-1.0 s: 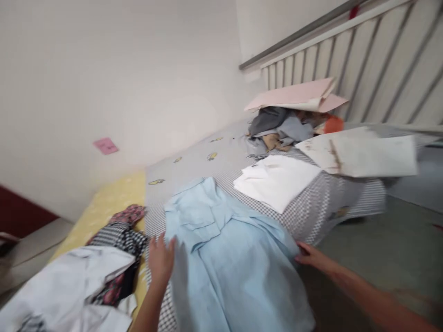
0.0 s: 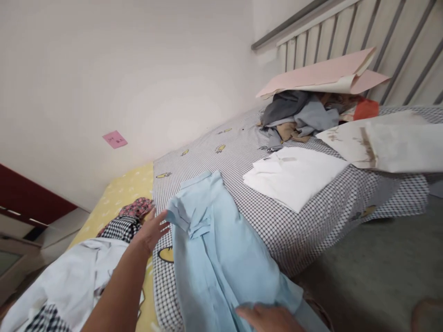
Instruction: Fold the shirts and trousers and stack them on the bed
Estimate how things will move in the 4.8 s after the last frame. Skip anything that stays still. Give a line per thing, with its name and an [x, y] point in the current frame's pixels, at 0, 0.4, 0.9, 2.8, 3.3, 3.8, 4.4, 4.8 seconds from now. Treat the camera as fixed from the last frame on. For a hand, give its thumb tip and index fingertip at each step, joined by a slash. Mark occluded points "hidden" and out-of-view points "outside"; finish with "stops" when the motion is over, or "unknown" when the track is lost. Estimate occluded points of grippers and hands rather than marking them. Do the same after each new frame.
light blue shirt: [225, 258] [224, 264] [219, 269] [222, 272] [218, 271] [213, 270] [215, 254] [212, 242]
left hand: [166, 210]/[157, 205] [213, 293]/[215, 283] outside unknown
right hand: outside/[236, 316] [304, 268]/[288, 256] [298, 288]/[289, 284] [271, 288]/[263, 268] unknown

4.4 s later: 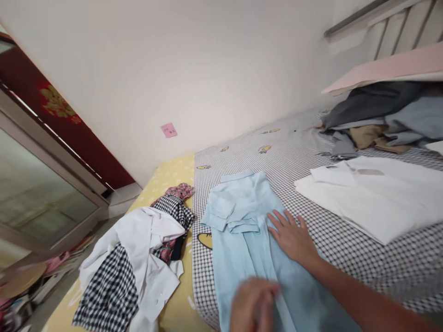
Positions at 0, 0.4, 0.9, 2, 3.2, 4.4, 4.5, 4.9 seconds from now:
light blue shirt: [253, 254] [251, 240] [249, 242] [259, 243] [253, 240] [257, 240] [255, 240] [262, 252]
left hand: [233, 266]/[237, 253] [221, 220]/[217, 215] [178, 212]/[180, 212] [252, 226]/[260, 213] [224, 209]/[225, 212] [253, 218]/[252, 206] [249, 219]/[244, 207] [250, 227]/[241, 214]
right hand: [271, 226]/[268, 214] [270, 225]/[266, 214] [271, 225]/[267, 213] [270, 223]/[269, 213] [270, 224]/[267, 214] [268, 223]/[268, 213] [270, 222]/[269, 211] [281, 224]/[270, 210]

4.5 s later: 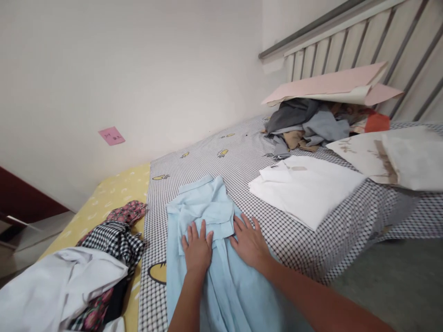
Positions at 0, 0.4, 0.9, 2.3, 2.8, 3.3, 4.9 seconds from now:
light blue shirt: [218, 256] [225, 269] [234, 287] [227, 296] [210, 253] [212, 253] [212, 249]
left hand: [211, 233]/[205, 221] [211, 243]/[203, 230] [218, 285]/[207, 261] outside [179, 269]/[182, 273] [172, 273]/[179, 270] [186, 278]/[186, 274]
right hand: [231, 234]/[229, 220] [240, 233]/[229, 220] [241, 236]/[234, 212] outside [236, 247]/[231, 241] [262, 271]/[253, 247] [228, 239]/[221, 228]

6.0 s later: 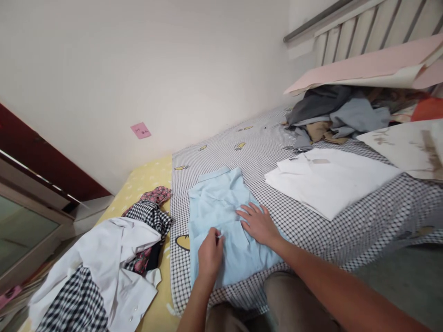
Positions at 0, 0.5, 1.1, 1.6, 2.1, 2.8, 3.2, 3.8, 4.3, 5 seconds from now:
light blue shirt: [228, 226] [227, 226] [232, 228] [230, 227] [231, 227] [230, 227] [231, 225] [227, 229] [232, 229] [220, 214]
left hand: [218, 237]/[218, 235] [227, 243]/[227, 228] [226, 242]/[222, 227] [226, 242]/[221, 227] [225, 241]/[220, 227] [225, 240]/[220, 227] [225, 241]/[220, 227] [184, 263]/[195, 251] [191, 290]/[193, 260] [191, 258]/[200, 246]
right hand: [242, 220]/[236, 211] [247, 212]/[240, 208] [258, 230]/[246, 222] [247, 218]/[245, 219] [254, 206]/[246, 199] [236, 238]/[231, 224] [235, 238]/[231, 223] [244, 231]/[235, 214] [301, 246]/[274, 234] [260, 224]/[252, 223]

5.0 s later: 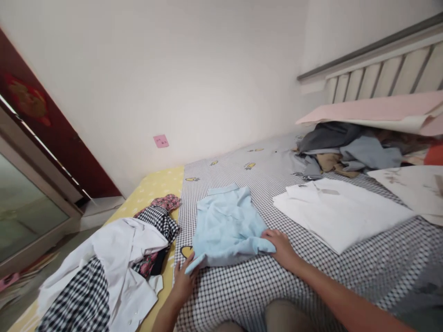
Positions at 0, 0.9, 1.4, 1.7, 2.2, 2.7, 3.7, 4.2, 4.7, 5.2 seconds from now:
light blue shirt: [227, 229] [234, 243] [235, 243] [230, 244] [234, 239] [231, 238] [231, 241] [238, 244] [230, 245] [233, 243]
left hand: [193, 270]/[202, 259] [194, 223]/[205, 230] [204, 233]/[206, 233] [198, 231]/[193, 223] [227, 241]/[226, 229] [228, 240]/[226, 229] [227, 241]/[228, 230] [222, 241]/[220, 228] [202, 251]/[198, 242] [175, 296]/[181, 280]
right hand: [266, 246]/[257, 244] [255, 210]/[253, 211] [251, 210]/[251, 211] [249, 207]/[250, 212] [275, 214]/[271, 217] [272, 237]/[272, 237] [234, 230]/[226, 216] [240, 229]/[240, 219] [241, 230]/[241, 220] [242, 271]/[219, 254]

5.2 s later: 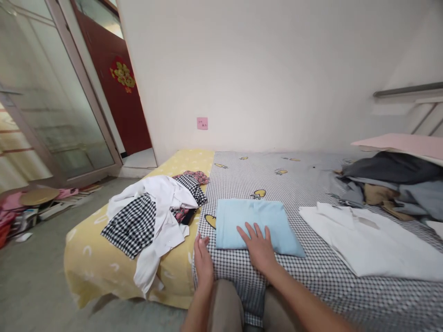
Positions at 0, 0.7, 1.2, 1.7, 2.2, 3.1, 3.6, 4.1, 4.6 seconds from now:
light blue shirt: [253, 224] [252, 212] [256, 208] [263, 231] [259, 232] stops
left hand: [200, 241]/[202, 234] [246, 266]/[244, 263] [240, 221]/[237, 218] [235, 264]/[225, 255] [223, 232]/[226, 236] [229, 213]/[232, 218] [231, 207]/[230, 213] [227, 217]/[224, 215] [238, 216]/[229, 207]
right hand: [254, 248]/[237, 228] [245, 199]/[243, 200] [270, 215]/[273, 209] [297, 256]/[297, 256] [278, 232]/[274, 223] [277, 238]/[274, 228] stops

